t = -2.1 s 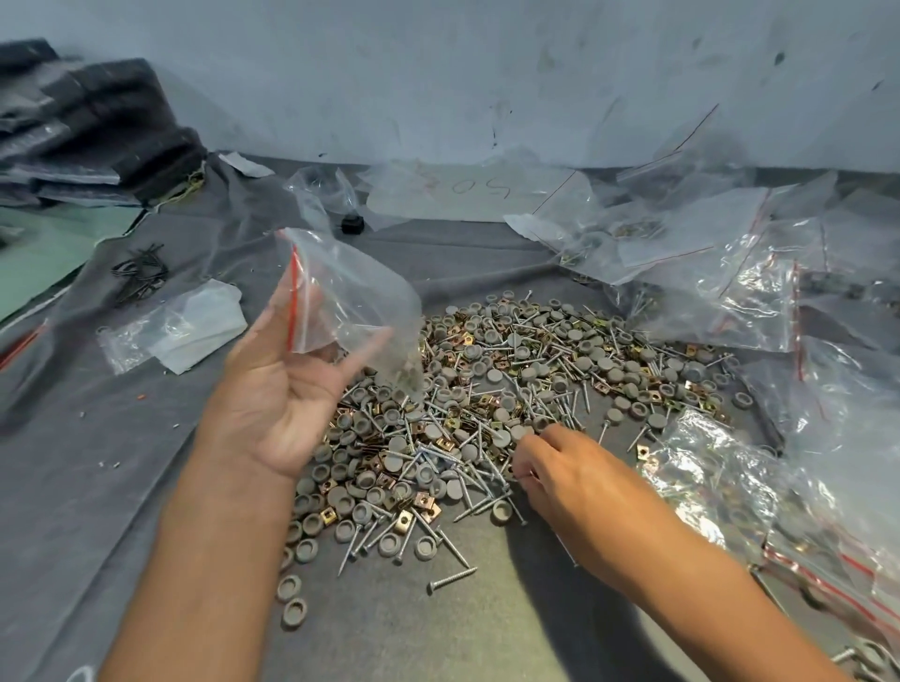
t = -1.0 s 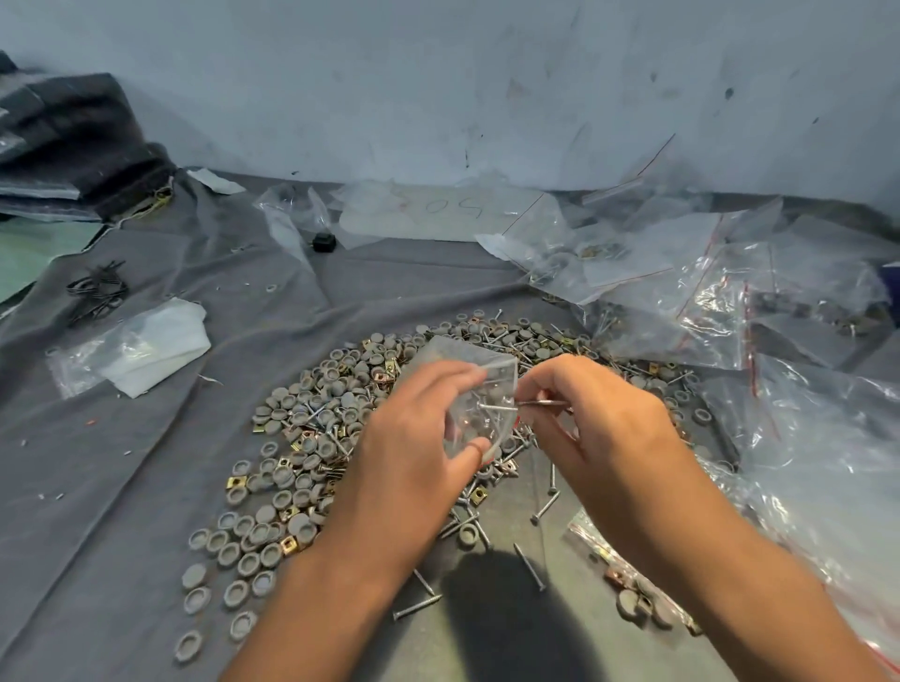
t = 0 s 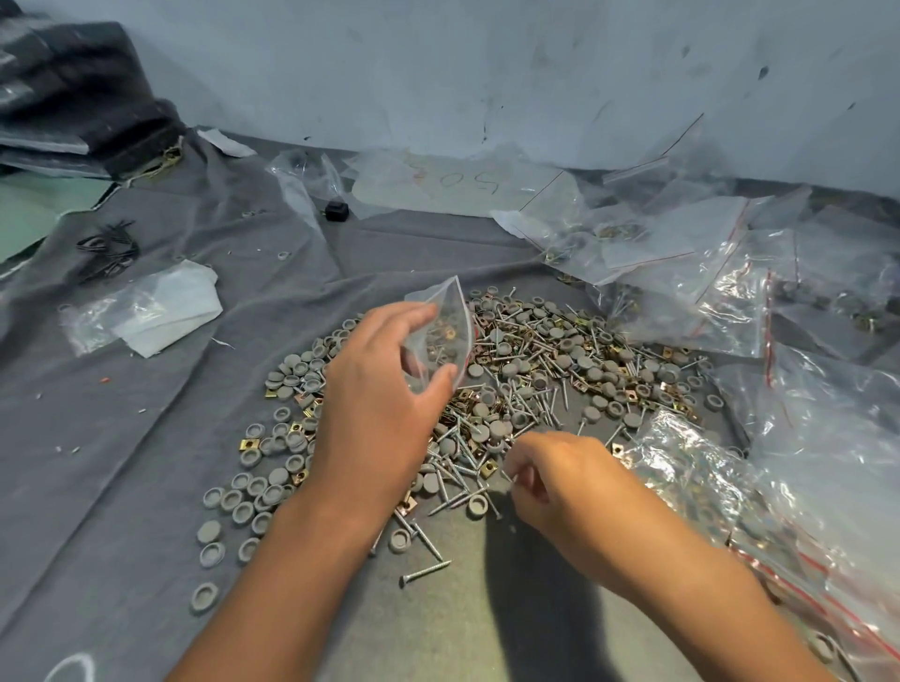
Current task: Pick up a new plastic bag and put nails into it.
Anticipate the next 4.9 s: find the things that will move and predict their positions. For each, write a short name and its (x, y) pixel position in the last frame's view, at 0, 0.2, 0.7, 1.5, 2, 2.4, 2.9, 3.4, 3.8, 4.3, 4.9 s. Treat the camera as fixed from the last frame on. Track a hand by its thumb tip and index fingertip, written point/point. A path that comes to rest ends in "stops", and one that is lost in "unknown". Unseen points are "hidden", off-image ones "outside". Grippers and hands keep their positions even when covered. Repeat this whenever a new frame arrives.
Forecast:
larger clear zip bag with red strip: (439, 335) (440, 337) (446, 342) (490, 383) (489, 384) (502, 384) (508, 380) (511, 362) (500, 416) (511, 407) (515, 421)
second pinch of steel nails: (517, 478) (493, 487) (488, 503) (527, 396) (502, 405) hidden hidden hidden hidden hidden hidden
left hand: (458, 366)/(438, 300) (457, 369)/(436, 301) (464, 372)/(442, 302) (508, 435)/(510, 350) (513, 433)/(520, 357) (529, 458)/(529, 362) (494, 402)/(511, 338) (480, 343)/(463, 313) (455, 335)/(445, 308) (462, 335)/(445, 306) (517, 367)/(475, 319)
right hand: (516, 482)/(511, 475) (474, 493)/(475, 481) (496, 503)/(499, 487) (539, 392)/(533, 384) (525, 413)/(516, 375) (579, 392)/(544, 368) (556, 379)/(564, 371) (581, 350)/(581, 352) (577, 371)/(590, 330) (578, 364)/(583, 334) (529, 379)/(559, 326)

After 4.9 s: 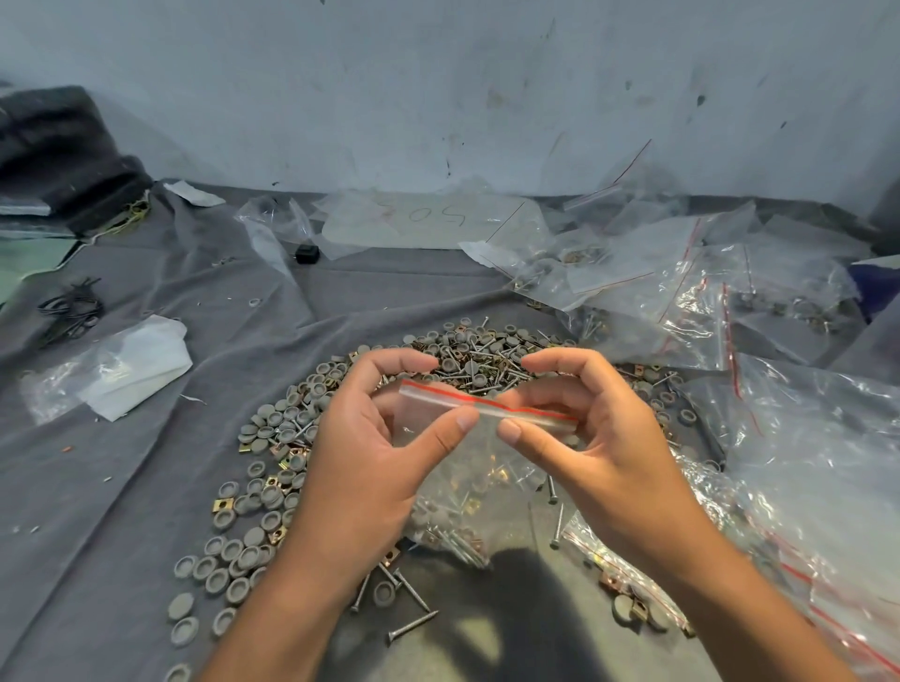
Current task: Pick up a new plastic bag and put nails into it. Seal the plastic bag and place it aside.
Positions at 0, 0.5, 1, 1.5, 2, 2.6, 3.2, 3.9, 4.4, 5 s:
larger clear zip bag with red strip: (471, 478) (473, 482) (482, 486) (488, 489) (497, 257) (655, 308) stops
small clear zip bag: (612, 560) (612, 560) (612, 560) (612, 560) (612, 560) (612, 560) (659, 482) (451, 407) (390, 357) (407, 375)
left hand: (481, 411)/(439, 364) (480, 421)/(448, 383) (456, 395)/(454, 363) (443, 394)/(456, 355) (310, 357)/(326, 340) (370, 369)/(385, 356) (439, 392)/(449, 385) (418, 396)/(399, 392) (366, 386)/(372, 365) (377, 388)/(381, 363)
right hand: (495, 420)/(521, 365) (492, 425)/(512, 376) (493, 432)/(499, 431) (523, 447)/(515, 431) (560, 180)/(554, 196) (669, 496)/(675, 465) (656, 539)/(650, 536) (506, 437)/(526, 420) (468, 533)/(462, 511) (440, 524)/(454, 517)

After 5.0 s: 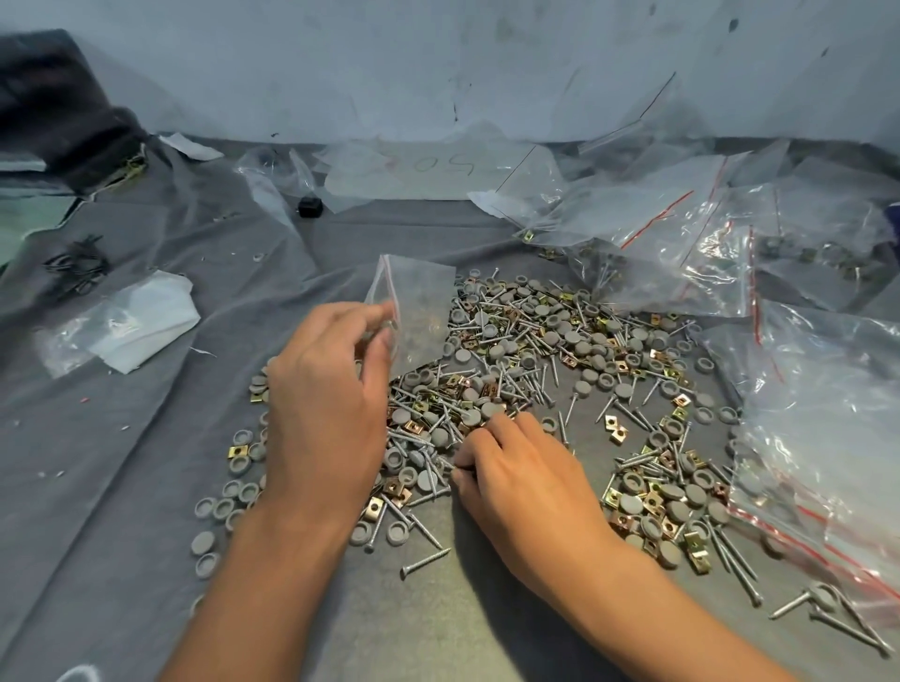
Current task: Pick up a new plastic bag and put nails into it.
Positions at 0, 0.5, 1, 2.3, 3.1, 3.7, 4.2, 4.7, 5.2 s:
small clear zip bag: (415, 312) (407, 315) (401, 332) (373, 323) (412, 362) (433, 383) (449, 396) (452, 403) (473, 415)
third pinch of steel nails: (453, 467) (441, 464) (468, 464) (446, 472) (412, 518) (469, 384) hidden hidden hidden
first pinch of gray plastic caps: hidden hidden hidden hidden hidden hidden hidden (500, 481) (556, 393)
left hand: (385, 331)/(388, 306) (412, 340)/(391, 294) (421, 361)/(392, 302) (397, 336)/(373, 277) (424, 379)/(428, 318) (453, 410)/(460, 337) (475, 417)/(482, 347) (466, 402)/(469, 359) (477, 425)/(483, 365)
right hand: (451, 469)/(465, 462) (438, 470)/(432, 457) (469, 474)/(460, 468) (431, 472)/(438, 454) (423, 511)/(425, 516) (482, 405)/(492, 392) (478, 405)/(478, 372) (497, 492)/(492, 476) (544, 398)/(550, 380)

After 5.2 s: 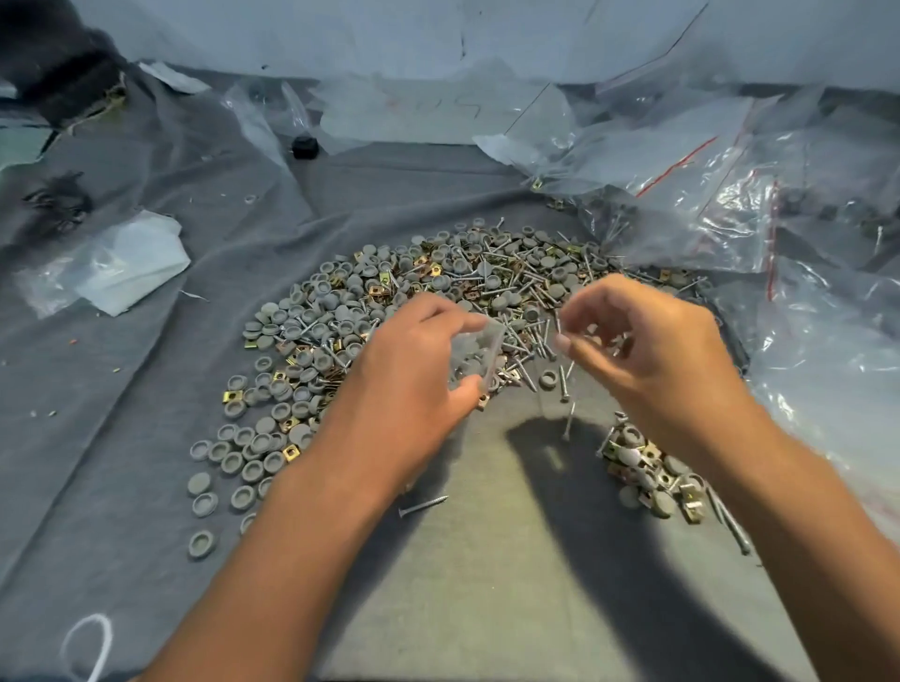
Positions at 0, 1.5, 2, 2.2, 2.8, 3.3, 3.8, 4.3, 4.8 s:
small clear zip bag: (477, 354) (476, 356) (472, 358) (472, 347) (471, 348) (471, 347) (471, 349) (465, 355) (435, 294)
first pinch of gray plastic caps: (562, 342) (568, 343) (489, 363) hidden hidden hidden hidden hidden hidden
second pinch of gray plastic caps: hidden hidden hidden hidden (565, 465) (572, 453) (596, 411) (476, 349) hidden
left hand: (479, 373)/(486, 312) (481, 378)/(489, 317) (484, 381)/(494, 315) (481, 366)/(484, 307) (486, 368)/(487, 308) (480, 368)/(482, 309) (482, 368)/(484, 309) (478, 376)/(483, 321) (434, 299)/(433, 248)
right hand: (549, 347)/(556, 328) (557, 351)/(555, 346) (492, 372)/(482, 326) (570, 380)/(570, 363) (608, 450)/(606, 448) (565, 453)/(561, 453) (578, 412)/(582, 398) (466, 365)/(480, 336) (656, 375)/(676, 375)

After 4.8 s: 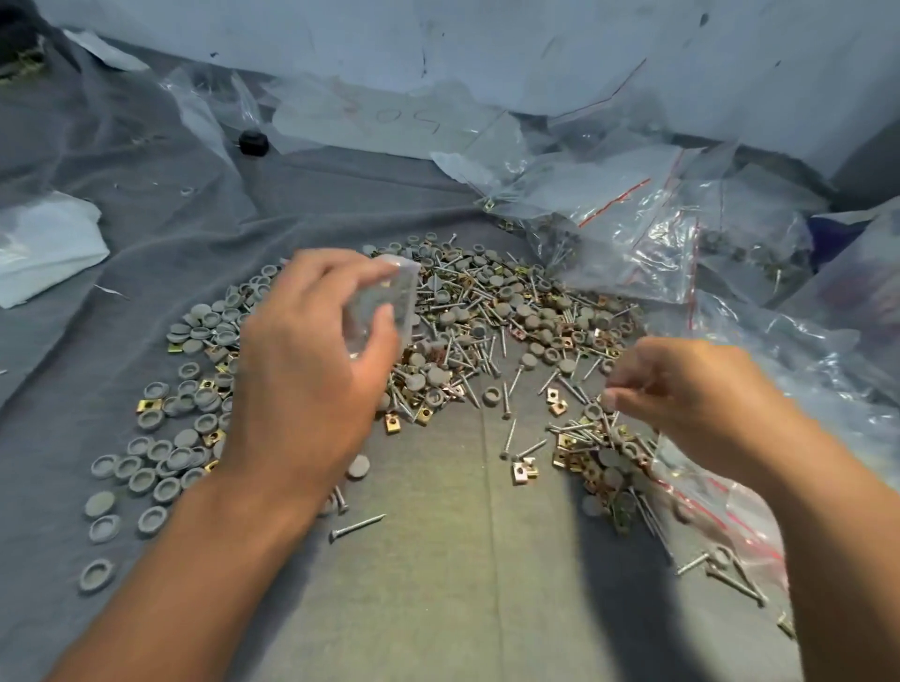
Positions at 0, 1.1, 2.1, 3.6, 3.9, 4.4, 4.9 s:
small clear zip bag: (382, 307) (420, 353) (424, 354) (422, 351) (424, 354) (433, 364) (430, 362)
handful of brass square nuts: (525, 471) (525, 471) (525, 471) hidden (530, 424) (522, 411) (491, 367)
left hand: (381, 312)/(382, 260) (433, 370)/(438, 320) (441, 376)/(445, 312) (436, 376)/(435, 315) (438, 376)/(436, 316) (445, 383)/(446, 325) (444, 382)/(446, 320)
right hand: (592, 395)/(609, 396) (517, 407)/(518, 387) (533, 355)/(528, 340) (503, 464)/(522, 457) (535, 400)/(551, 401) (509, 399)/(536, 399) (515, 306)/(452, 316)

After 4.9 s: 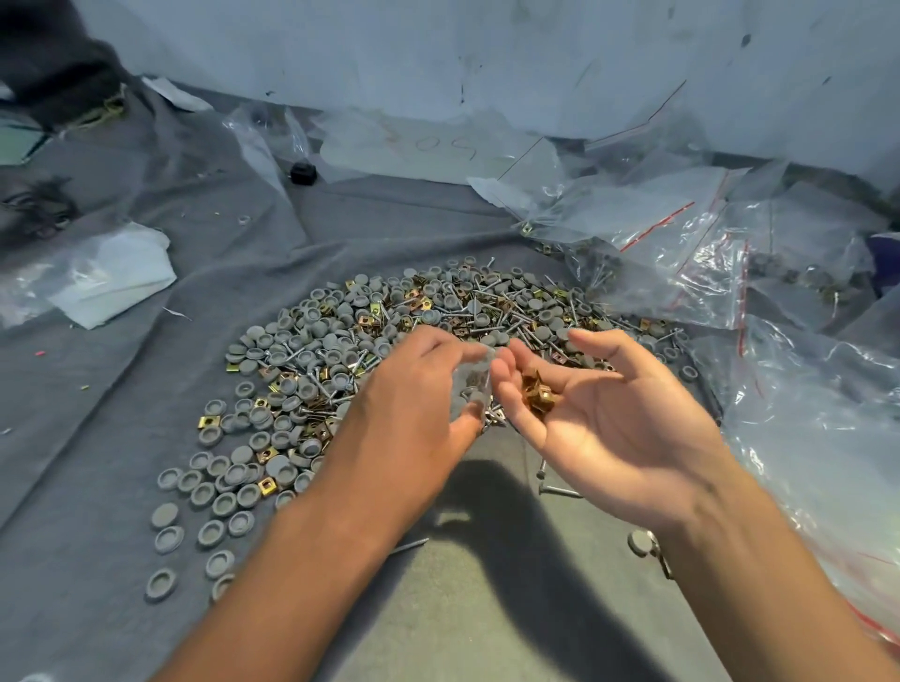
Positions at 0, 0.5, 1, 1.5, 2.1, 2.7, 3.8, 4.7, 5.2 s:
small clear zip bag: (472, 387) (407, 360) (466, 355) (495, 417) (498, 418) (487, 426) (500, 412) (503, 435) (513, 404)
handful of brass square nuts: (537, 395) (522, 412) (504, 433) (481, 458) (488, 455) (489, 461) (499, 455) (508, 460) (513, 457)
left hand: (487, 407)/(489, 345) (465, 429)/(500, 368) (456, 389)/(488, 320) (509, 393)/(475, 308) (477, 369)/(448, 341) (524, 383)/(487, 323) (497, 366)/(443, 320) (508, 410)/(497, 355) (469, 359)/(469, 287)
right hand: (560, 334)/(497, 342) (551, 297)/(454, 351) (554, 366)/(507, 332) (546, 393)/(558, 370) (549, 370)/(577, 349) (525, 364)/(524, 379) (545, 359)/(548, 364) (522, 400)/(523, 396) (546, 368)/(533, 321)

